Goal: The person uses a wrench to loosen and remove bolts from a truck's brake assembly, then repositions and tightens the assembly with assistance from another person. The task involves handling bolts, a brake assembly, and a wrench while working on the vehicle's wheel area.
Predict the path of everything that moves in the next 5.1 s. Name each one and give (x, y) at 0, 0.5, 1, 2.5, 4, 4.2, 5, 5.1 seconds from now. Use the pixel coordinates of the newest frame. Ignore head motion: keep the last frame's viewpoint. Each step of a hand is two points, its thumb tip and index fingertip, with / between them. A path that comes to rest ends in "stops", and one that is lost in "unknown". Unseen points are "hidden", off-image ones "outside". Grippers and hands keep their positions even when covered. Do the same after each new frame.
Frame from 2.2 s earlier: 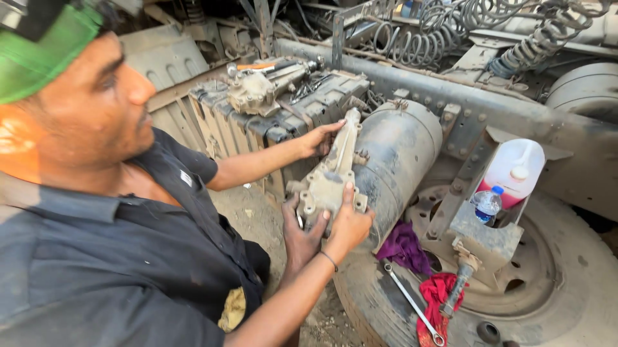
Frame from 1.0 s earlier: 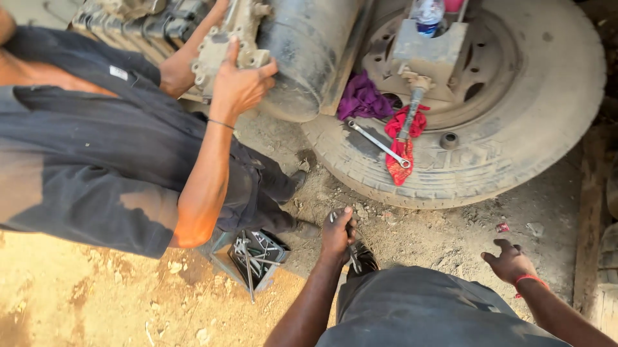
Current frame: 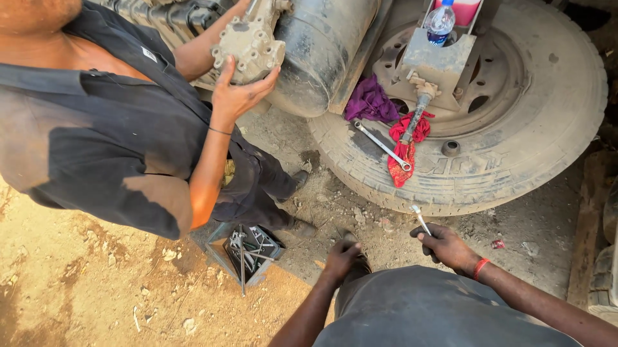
small open-end wrench: (423, 225) (425, 232) (426, 234) (428, 247) (478, 259) (485, 262) (476, 260) (475, 260)
left hand: (359, 245)/(357, 246) (333, 270)/(327, 271) (341, 267)/(332, 268) (341, 274)/(330, 273) (340, 274)/(339, 273) (338, 277)/(338, 275) (337, 277)/(339, 274) (337, 282)/(339, 279)
right hand: (419, 235)/(412, 236) (421, 240)/(415, 242) (423, 241)/(418, 242) (426, 251)/(425, 253) (466, 263)/(471, 261) (473, 266)/(477, 262) (463, 262)/(467, 263) (463, 263)/(469, 266)

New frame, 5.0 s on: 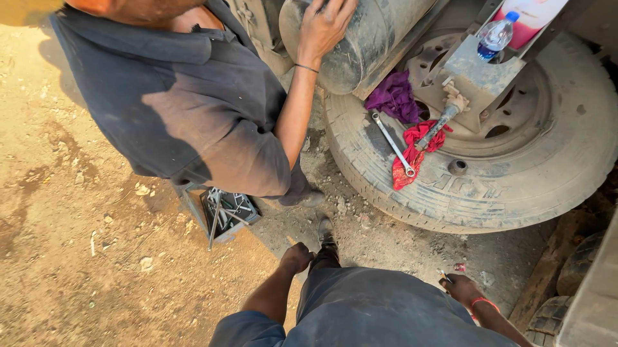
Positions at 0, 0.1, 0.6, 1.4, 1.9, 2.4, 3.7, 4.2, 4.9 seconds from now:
small open-end wrench: (447, 279) (446, 279) (427, 277) (266, 219) (218, 212) (213, 203) hidden outside outside
left hand: (310, 258)/(313, 256) (309, 263)/(311, 261) (294, 256)/(286, 249) (92, 339)/outside (68, 302)/(70, 307) (24, 216)/(23, 218) (119, 15)/(125, 14) outside outside
right hand: (434, 277)/(437, 279) (434, 278)/(438, 282) (413, 276)/(418, 279) (231, 225)/(240, 223) (179, 213)/(187, 210) (162, 198)/(172, 200) unknown

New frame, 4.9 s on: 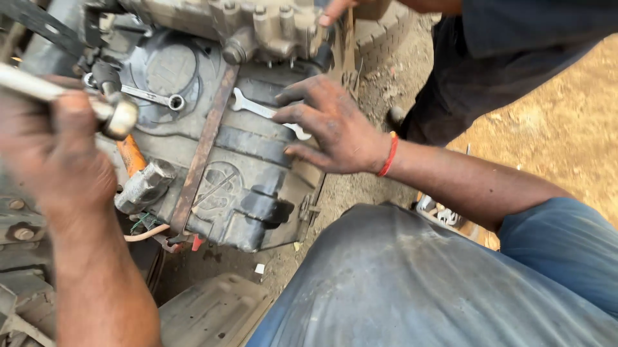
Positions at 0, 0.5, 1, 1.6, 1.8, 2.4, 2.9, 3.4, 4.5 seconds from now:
ratchet wrench with socket and dark grip: (77, 101) (388, 64) (447, 51) outside outside (355, 5) outside outside outside
dusty cast metal brake assembly: (246, 24) (246, 24) (246, 24) (247, 12) (251, 11) (238, 1) (242, 9) (248, 8) (251, 23)
left hand: (97, 101)/(96, 99) (404, 79)/(377, 45) outside (326, 82)/outside (320, 76)/(304, 4) (319, 56)/outside (283, 55)/outside (285, 53)/outside outside
right hand: (283, 153)/(277, 112) (358, 122)/(330, 90) (447, 104)/outside outside outside outside outside outside outside

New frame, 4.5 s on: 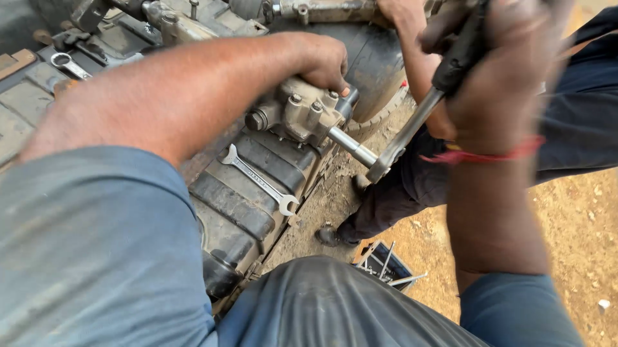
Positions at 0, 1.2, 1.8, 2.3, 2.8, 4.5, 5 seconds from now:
ratchet wrench with socket and dark grip: (433, 96) (426, 122) (427, 96) (412, 96) hidden (420, 85) (426, 74)
left hand: (344, 95)/(335, 85) (333, 71)/(323, 64) (328, 70)/(326, 69) (324, 66)/(328, 63) (327, 68)/(331, 66) (329, 69)/(331, 67) (328, 66)/(330, 61)
right hand: outside (439, 28)/outside (477, 5)/(464, 30) (444, 13)/(427, 33) unknown

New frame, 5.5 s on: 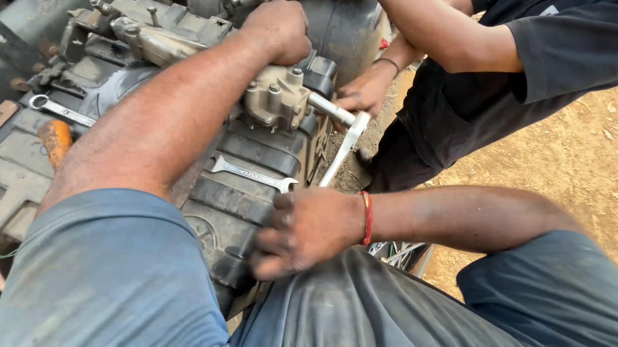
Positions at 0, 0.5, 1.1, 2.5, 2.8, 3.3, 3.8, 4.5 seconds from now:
ratchet wrench with socket and dark grip: (326, 180) (414, 134) (391, 51) (334, 149) (430, 52) (408, 103) (391, 81) (333, 207)
dusty cast metal brake assembly: (237, 75) (234, 74) (229, 76) (244, 71) (252, 69) (241, 67) (240, 68) (228, 72)
left hand: (298, 46)/(300, 44) (297, 45)/(299, 40) (295, 46)/(299, 43) (319, 132)/(326, 116) (313, 127)/(328, 103) (284, 121)/(305, 97) (296, 117)/(304, 99) (301, 115)/(302, 90)
right hand: (276, 254)/(269, 251) (467, 58)/(458, 57) outside (329, 170)/(327, 167) (381, 104)/(370, 69) (383, 98)/(375, 113) (406, 27)/(384, 38) (329, 221)/(309, 188)

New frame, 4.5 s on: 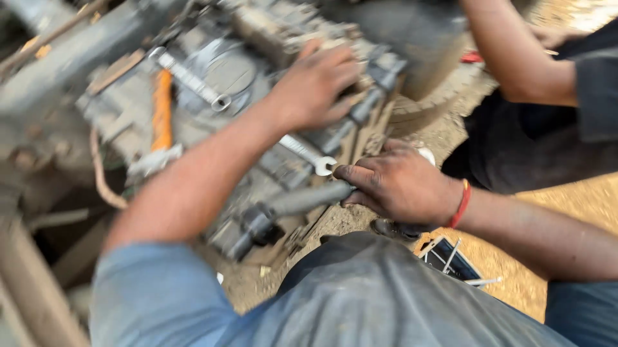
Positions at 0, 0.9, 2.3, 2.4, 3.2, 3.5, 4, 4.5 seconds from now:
ratchet wrench with socket and dark grip: (352, 187) (178, 175) stops
dusty cast metal brake assembly: (295, 50) (301, 46) (305, 45) (307, 44) (309, 45) (296, 45) (305, 52) (308, 48)
left hand: (352, 102)/(358, 78) (341, 107)/(358, 85) (343, 99)/(353, 90) (348, 99)/(351, 90) (353, 103)/(362, 86) (362, 108)/(354, 73) (355, 97)/(351, 81) (348, 99)/(355, 90)
right hand: (352, 206)/(341, 171) (387, 122)/(382, 118) (368, 91)/(374, 86) (367, 88)/(377, 85) (372, 88)/(379, 84) (375, 84)/(377, 87) (370, 91)/(379, 86) (376, 89)/(384, 81)

